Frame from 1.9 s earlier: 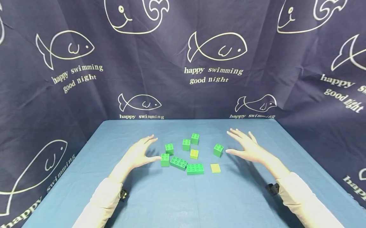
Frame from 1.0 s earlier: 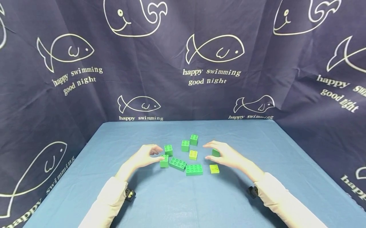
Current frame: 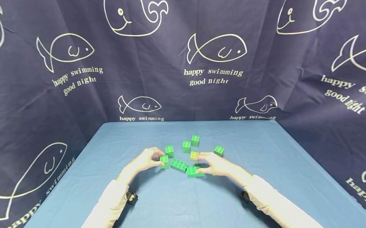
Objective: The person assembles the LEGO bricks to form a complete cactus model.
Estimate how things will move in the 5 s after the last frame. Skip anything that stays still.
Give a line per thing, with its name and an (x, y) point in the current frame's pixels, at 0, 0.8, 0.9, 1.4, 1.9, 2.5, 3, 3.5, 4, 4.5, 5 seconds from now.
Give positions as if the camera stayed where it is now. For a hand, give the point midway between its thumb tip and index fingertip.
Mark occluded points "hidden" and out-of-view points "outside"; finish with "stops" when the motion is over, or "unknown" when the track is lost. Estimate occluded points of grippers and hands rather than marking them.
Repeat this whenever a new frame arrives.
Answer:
small green square brick: (164, 162) (164, 162) (164, 162) (164, 162) (164, 160) (169, 159) (176, 159) (185, 160) (191, 162) (194, 166) (195, 169)
long green brick: (196, 172) (195, 171) (195, 171) (196, 171) (194, 169) (199, 162) (204, 161) (209, 160) (212, 157) (212, 157) (209, 157)
left hand: (167, 161) (167, 162) (167, 162) (167, 163) (168, 159) (172, 158) (179, 159) (188, 160) (193, 161) (196, 166) (198, 168)
right hand: (198, 167) (199, 173) (199, 173) (200, 172) (198, 170) (202, 163) (207, 161) (212, 160) (215, 159) (215, 158) (212, 159)

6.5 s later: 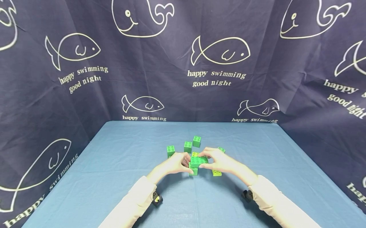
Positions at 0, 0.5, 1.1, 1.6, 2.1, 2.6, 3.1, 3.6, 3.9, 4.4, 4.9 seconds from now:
left hand: (195, 169) (194, 169) (194, 169) (194, 168) (194, 169) (194, 168) (194, 167) (194, 167) (194, 164) (193, 159) (194, 155)

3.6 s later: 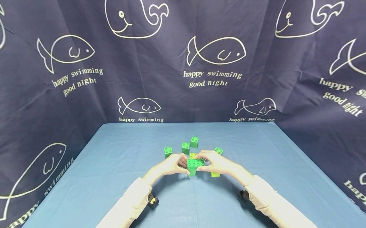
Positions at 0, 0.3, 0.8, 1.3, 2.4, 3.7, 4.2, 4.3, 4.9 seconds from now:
left hand: (192, 169) (191, 165) (190, 160) (192, 156) (197, 155) (193, 157) stops

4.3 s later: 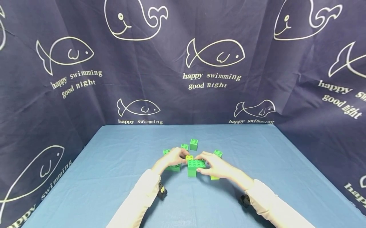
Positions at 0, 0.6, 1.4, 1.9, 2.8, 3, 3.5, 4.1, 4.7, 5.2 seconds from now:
left hand: (192, 160) (191, 158) (190, 153) (190, 151) (191, 153) (193, 154) unknown

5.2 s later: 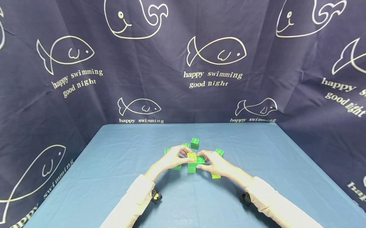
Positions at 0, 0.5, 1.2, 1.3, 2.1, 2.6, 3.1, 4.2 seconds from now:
left hand: (196, 157) (196, 158) (196, 158) (196, 158) (195, 158) (192, 159) (185, 159) (177, 161)

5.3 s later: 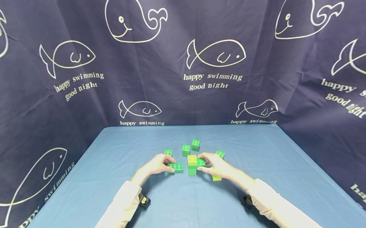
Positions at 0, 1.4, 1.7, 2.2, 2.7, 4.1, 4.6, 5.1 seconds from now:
long green brick: (176, 168) (176, 164) (177, 162) (178, 158) (178, 154) (185, 154) stops
left hand: (178, 168) (180, 164) (180, 162) (181, 157) (182, 153) (189, 154) stops

